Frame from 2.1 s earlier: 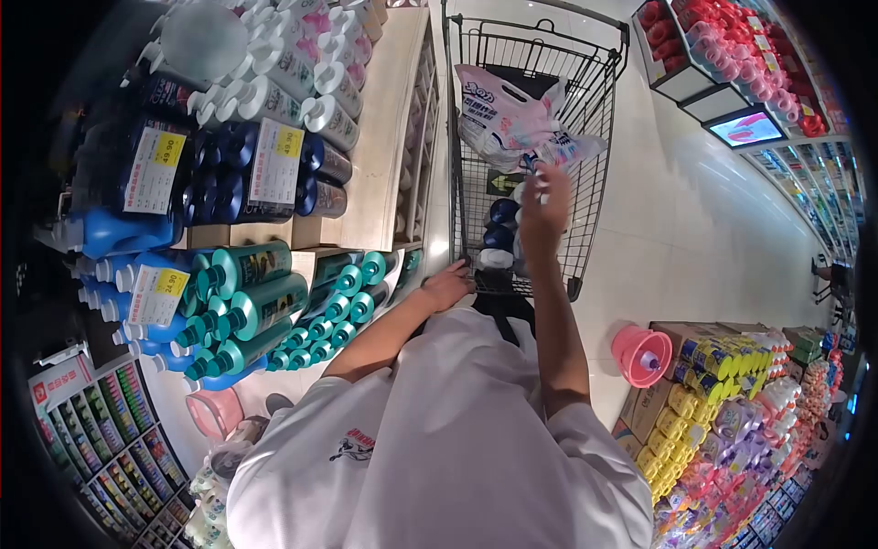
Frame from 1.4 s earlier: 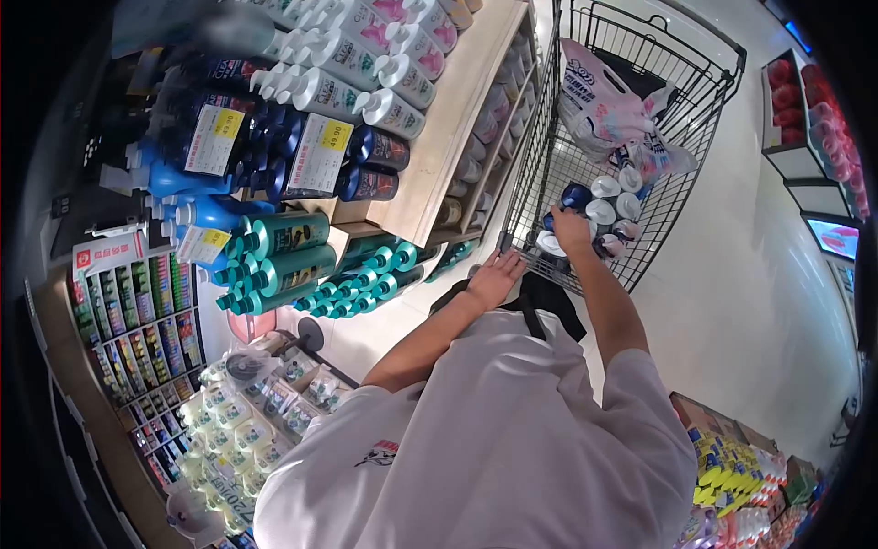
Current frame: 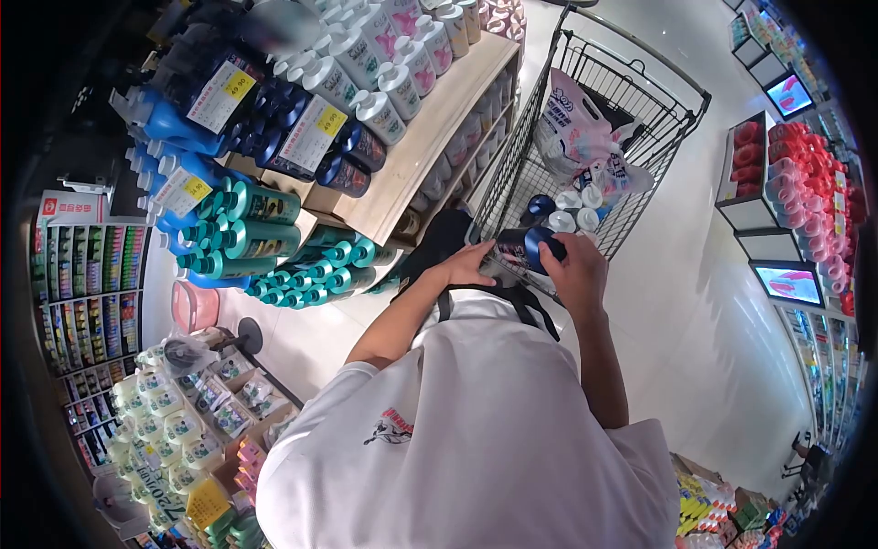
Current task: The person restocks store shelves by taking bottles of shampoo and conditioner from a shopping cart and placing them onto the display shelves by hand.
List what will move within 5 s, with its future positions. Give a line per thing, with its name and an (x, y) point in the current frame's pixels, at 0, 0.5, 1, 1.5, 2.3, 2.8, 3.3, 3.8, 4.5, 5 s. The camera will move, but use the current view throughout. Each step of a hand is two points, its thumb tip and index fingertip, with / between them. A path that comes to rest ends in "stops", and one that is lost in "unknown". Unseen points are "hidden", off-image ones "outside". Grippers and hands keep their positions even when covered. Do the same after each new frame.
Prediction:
dark blue CLEAR shampoo bottle: (528, 248) (501, 246) (493, 231) (488, 240) (442, 221) (354, 187) (357, 194) stops
metal wire shopping cart: (587, 158) (587, 158) (587, 158) (587, 158) (587, 158) (587, 158) (581, 168) (579, 166) (575, 169) (575, 172)
left hand: (493, 284)/(494, 239) (497, 279)/(500, 233) (495, 265)/(498, 227) (485, 237)/(487, 232) (442, 232)/(420, 193) (375, 191)/(350, 186) (379, 194)/(355, 191) stops
right hand: (543, 246)/(556, 238) (506, 231)/(516, 221) (506, 200)/(524, 174) (507, 210)/(507, 206) (438, 240)/(456, 187) (480, 239)/(485, 221) (527, 284)/(537, 274) (516, 278)/(526, 278) (509, 279)/(523, 281) (508, 276)/(522, 282)

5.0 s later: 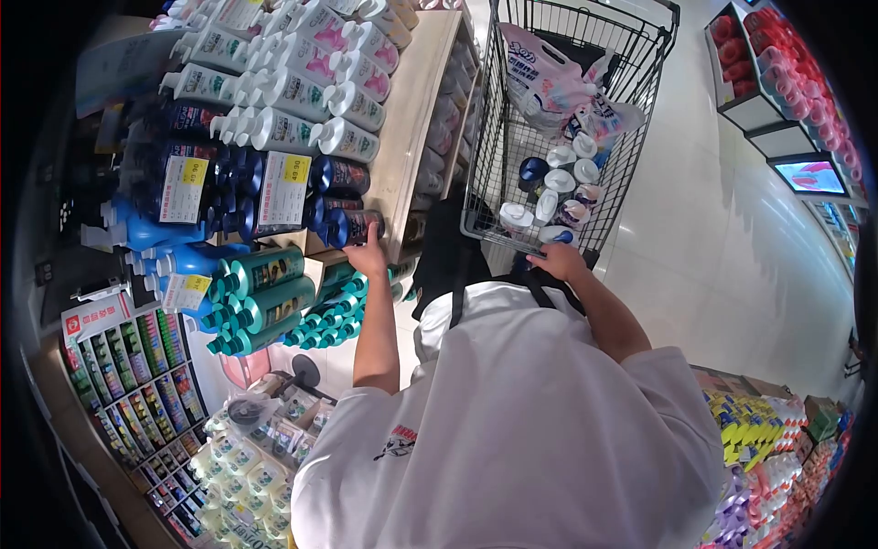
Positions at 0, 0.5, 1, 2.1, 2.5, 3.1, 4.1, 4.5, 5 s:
dark blue CLEAR shampoo bottle: (532, 170) (532, 170) (532, 170) (532, 170) (532, 170) (521, 163) (515, 177) (517, 214) (520, 258)
left hand: (374, 222)/(354, 226) (373, 223)/(355, 227) (373, 222)/(355, 226) (370, 233)/(356, 230) (371, 228)/(359, 226) (369, 229)/(348, 231) (443, 231)/(448, 229) (449, 231)/(464, 211) (474, 277)/(498, 264)
right hand: (529, 258)/(545, 258) (527, 255)/(542, 255) (525, 255)/(540, 254) (519, 255)/(538, 253) (519, 254)/(539, 252) (516, 181)/(516, 165) (528, 153)/(544, 156) (585, 183)/(577, 205) (574, 221)/(564, 216)

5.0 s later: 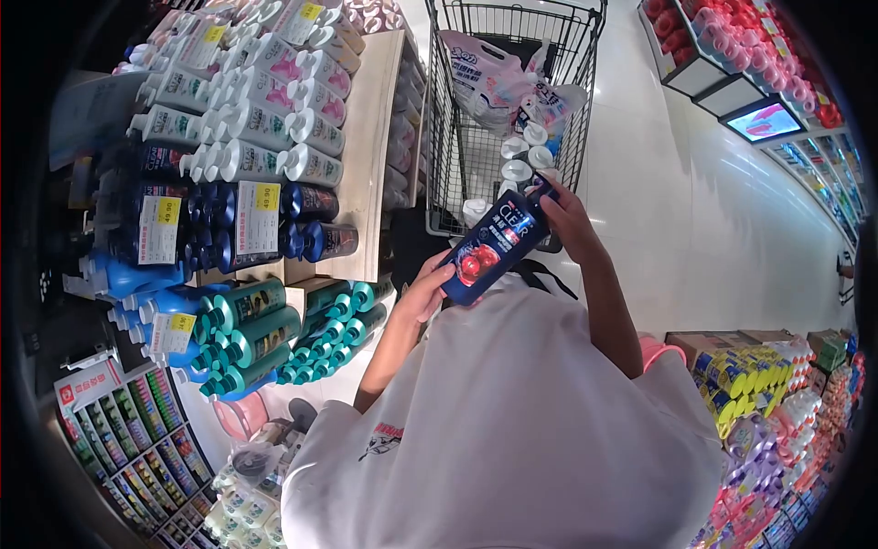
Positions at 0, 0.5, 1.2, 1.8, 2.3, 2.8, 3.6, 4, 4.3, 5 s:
dark blue CLEAR shampoo bottle: (495, 244) (499, 236) (489, 238) (473, 247) (453, 257) (450, 279) (453, 254) (436, 244) (424, 259) (424, 272)
left hand: (454, 266)/(475, 252) (502, 287)/(497, 244) (480, 275)/(481, 247) (450, 246)/(484, 249) (412, 243)/(487, 264) (418, 257)/(475, 273) (425, 256)/(447, 252) (380, 237)/(400, 227) (415, 240)/(399, 226) (425, 259)/(402, 258)
right hand: (540, 196)/(530, 194) (512, 220)/(520, 186) (507, 216)/(485, 201) (473, 233)/(475, 208) (468, 232)/(471, 209) (482, 267)/(450, 217) (441, 258)/(455, 199) (430, 275)/(443, 203) (433, 287)/(430, 219) (437, 293)/(425, 231)

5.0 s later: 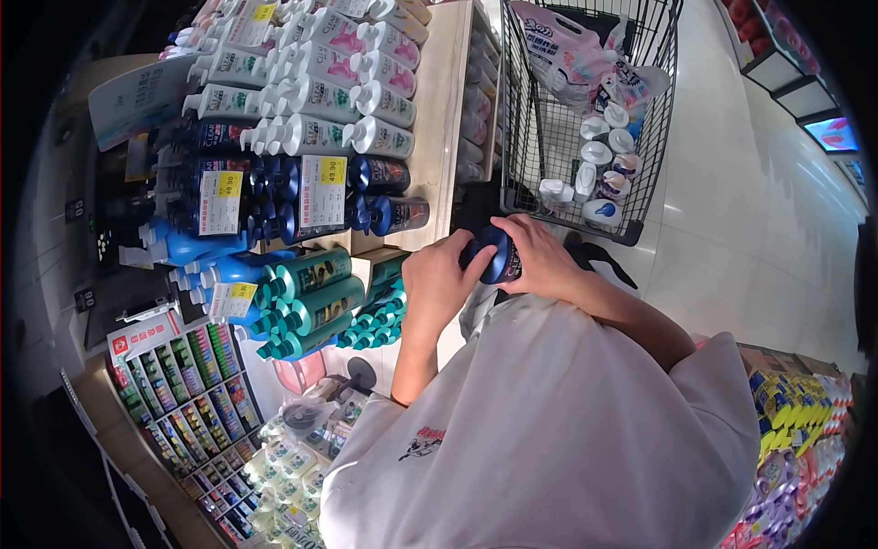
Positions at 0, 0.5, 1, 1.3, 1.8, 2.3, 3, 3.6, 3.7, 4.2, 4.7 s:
dark blue CLEAR shampoo bottle: (494, 255) (468, 223) (395, 162) stops
white and green CLEAR shampoo bottle: (594, 128) (594, 128) (594, 128) (594, 128) (594, 128) (594, 128) (594, 128) (578, 132) (580, 134) (566, 130) (561, 110)
metal wire shopping cart: (586, 103) (586, 103) (586, 103) (586, 103) (586, 103) (586, 103) (578, 98) (581, 96) (580, 95) (564, 89) (564, 81)
left hand: (493, 251)/(469, 246) (453, 213)/(431, 207) (372, 145)/(356, 152) (375, 145)/(359, 150) (380, 153)/(367, 155) (378, 150)/(360, 147) (555, 205)/(547, 203) (562, 199)/(553, 173) (562, 198)/(553, 175) (563, 198)/(554, 176) (554, 183)/(543, 167)
right hand: (504, 282)/(496, 218) (499, 262)/(504, 191) (566, 216)/(576, 196) (571, 210)/(577, 186) (556, 200)/(557, 177) (552, 205)/(556, 188) (557, 173)/(565, 165) (586, 128)/(585, 121) (586, 130)/(587, 118) (565, 122)/(579, 118) (576, 93)/(594, 96)

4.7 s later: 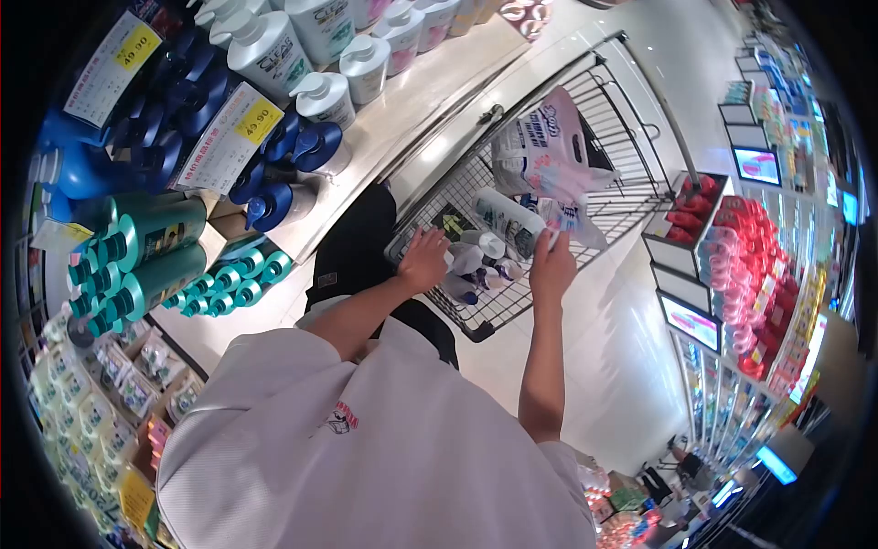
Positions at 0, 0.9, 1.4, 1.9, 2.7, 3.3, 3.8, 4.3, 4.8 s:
white and green CLEAR shampoo bottle: (514, 224) (450, 381) (463, 388) (473, 379) (505, 370) (515, 383) (520, 353) (470, 346) (469, 279)
left hand: (448, 260)/(447, 237) (436, 376)/(455, 384) (446, 372)/(464, 381) (463, 361)/(481, 376) (475, 396)/(493, 345) (489, 386)/(510, 356) (486, 379)/(500, 325) (473, 350)/(481, 324) (438, 306)/(439, 248)
right hand: (543, 231)/(551, 240) (503, 339)/(503, 314) (526, 361)/(503, 340) (507, 354)/(489, 335) (499, 352)/(500, 325) (544, 356)/(508, 328) (520, 340)/(525, 316) (472, 333)/(498, 301) (447, 281)/(507, 243)

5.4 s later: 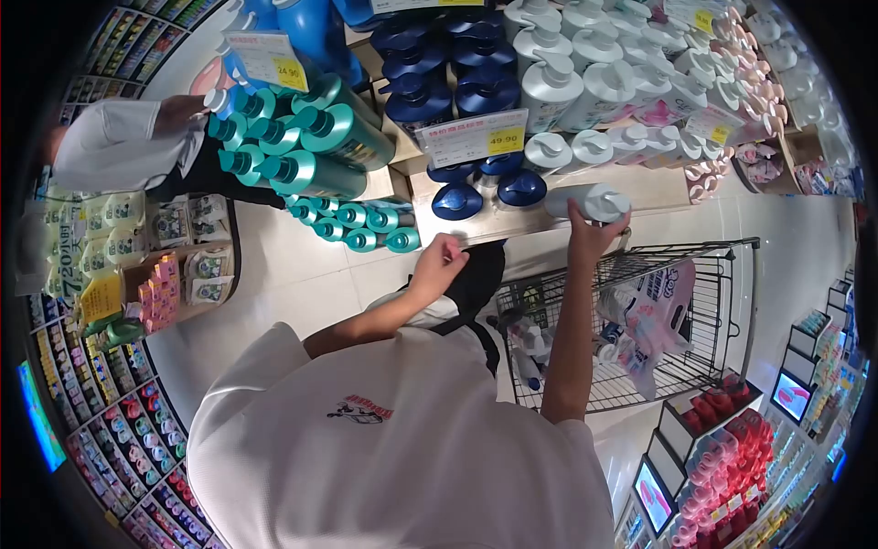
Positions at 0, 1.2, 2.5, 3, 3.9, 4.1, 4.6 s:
dark blue CLEAR shampoo bottle: (521, 189) (521, 189) (523, 242) (532, 278) stops
white and green CLEAR shampoo bottle: (589, 203) (553, 193) (555, 212) (551, 213) (556, 197) stops
left hand: (465, 258)/(456, 245) (473, 224)/(461, 204) (524, 216)/(506, 200) (561, 204)/(567, 187) (545, 313)/(553, 304) (513, 354)/(527, 348) (487, 348)/(502, 343)
right hand: (570, 201)/(623, 200) (529, 213)/(570, 178) (512, 244)/(531, 234) (503, 372)/(521, 374) (497, 360)/(516, 355) (493, 356)/(516, 348) (480, 346)/(503, 338)

